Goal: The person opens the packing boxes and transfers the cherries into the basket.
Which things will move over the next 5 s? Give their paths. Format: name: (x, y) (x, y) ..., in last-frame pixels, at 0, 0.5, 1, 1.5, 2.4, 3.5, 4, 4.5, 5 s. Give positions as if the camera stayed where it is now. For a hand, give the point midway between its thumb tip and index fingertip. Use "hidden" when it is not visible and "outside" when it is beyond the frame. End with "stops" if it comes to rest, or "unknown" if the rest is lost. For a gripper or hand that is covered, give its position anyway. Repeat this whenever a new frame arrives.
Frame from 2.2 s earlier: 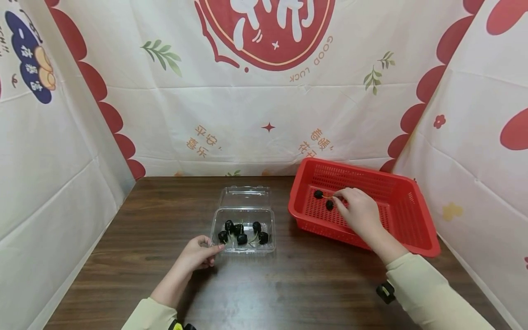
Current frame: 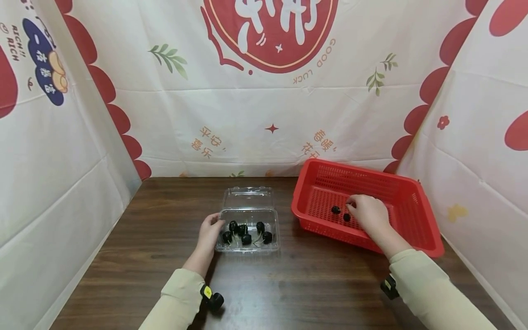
clear plastic clamshell box: (248, 223) (255, 216) (262, 212) stops
pair of dark cherries: (230, 232) (230, 232) (230, 232) (230, 232) (230, 232) (230, 232) (230, 232) (230, 232) (246, 222)
left hand: (232, 217) (240, 210) (250, 204) stops
right hand: (355, 205) (354, 206) (354, 208) (353, 209) (344, 194) (274, 223) (266, 227) (263, 231) (261, 231)

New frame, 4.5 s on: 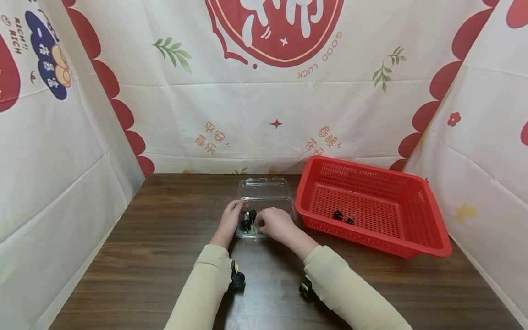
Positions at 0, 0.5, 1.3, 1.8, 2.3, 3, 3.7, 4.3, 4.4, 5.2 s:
pair of dark cherries: (249, 220) (249, 220) (252, 223) (253, 220) (259, 211) (273, 202) (295, 195) (310, 196) (313, 196) (321, 194)
right hand: (266, 228) (264, 229) (265, 222) (265, 212) (271, 200) (289, 193) (313, 187) (326, 187) (328, 188) (336, 194)

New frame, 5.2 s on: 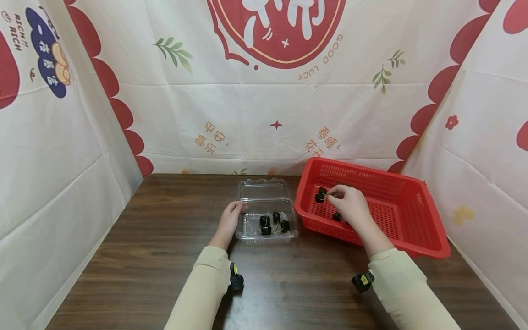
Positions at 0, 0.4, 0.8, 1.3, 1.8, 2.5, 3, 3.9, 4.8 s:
pair of dark cherries: (322, 195) (324, 199) (330, 197) (333, 204) (335, 209) hidden hidden (338, 206) (338, 206)
right hand: (336, 195) (337, 196) (340, 193) (343, 199) (345, 194) (332, 188) (311, 195) (292, 205) (278, 215)

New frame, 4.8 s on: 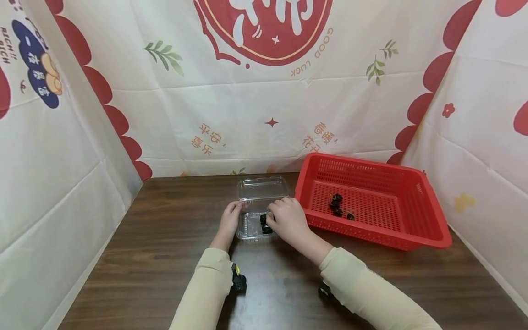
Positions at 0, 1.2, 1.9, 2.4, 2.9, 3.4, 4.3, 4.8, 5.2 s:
pair of dark cherries: (266, 224) (264, 223) (263, 219) (273, 213) (282, 210) (297, 200) (320, 192) (333, 191) (338, 193)
right hand: (277, 214) (276, 217) (276, 211) (288, 207) (303, 207) (319, 200) (342, 195) (352, 194) (358, 195)

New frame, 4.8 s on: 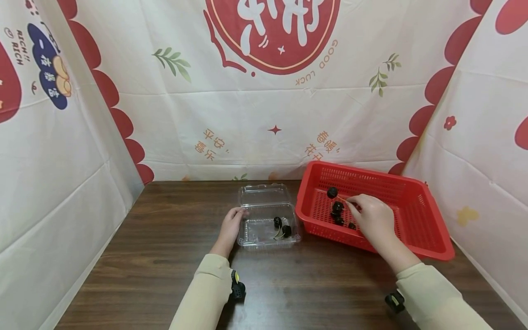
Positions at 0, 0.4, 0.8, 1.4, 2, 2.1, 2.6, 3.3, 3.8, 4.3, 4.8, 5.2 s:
pair of dark cherries: (335, 199) (339, 201) (343, 204) (351, 213) (355, 215) (355, 215) (365, 219) (366, 215) (366, 224) (363, 227) stops
right hand: (355, 202) (360, 204) (363, 205) (368, 213) (369, 215) (370, 214) (374, 211) (378, 212) (377, 219) (374, 222) stops

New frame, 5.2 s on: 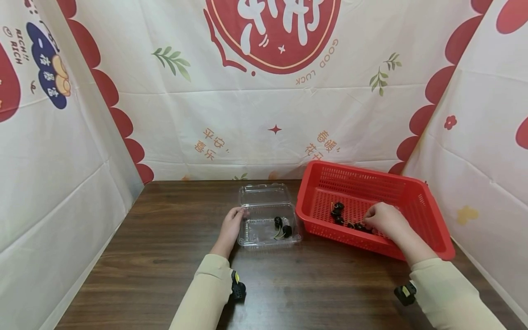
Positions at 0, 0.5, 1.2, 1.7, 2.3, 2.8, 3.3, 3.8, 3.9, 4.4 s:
right hand: (372, 222) (372, 216) (355, 208) (338, 208) (315, 213) (299, 222) (286, 232) (280, 236) stops

